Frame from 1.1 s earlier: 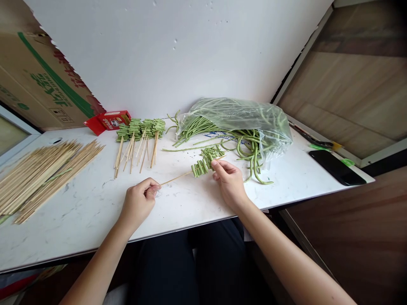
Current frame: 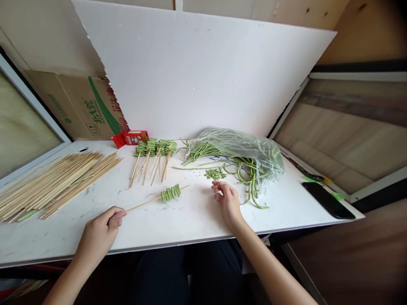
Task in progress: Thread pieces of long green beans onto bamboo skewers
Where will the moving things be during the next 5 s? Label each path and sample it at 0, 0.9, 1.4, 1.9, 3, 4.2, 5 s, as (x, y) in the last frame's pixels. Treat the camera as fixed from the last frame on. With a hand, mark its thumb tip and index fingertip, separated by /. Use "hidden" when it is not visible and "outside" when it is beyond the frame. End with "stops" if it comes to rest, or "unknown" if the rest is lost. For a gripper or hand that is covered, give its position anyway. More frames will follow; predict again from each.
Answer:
long green bean: hidden hidden hidden hidden (270, 181) (272, 138) (273, 148)
left hand: (119, 214)/(122, 217) (123, 213)/(128, 216) (123, 214)/(129, 215) (123, 214)/(129, 215) (123, 214)/(128, 214) (121, 213)/(126, 212) (136, 204)/(138, 203)
right hand: (220, 182)/(214, 184) (237, 178)/(243, 180) (244, 160)/(247, 161) unknown

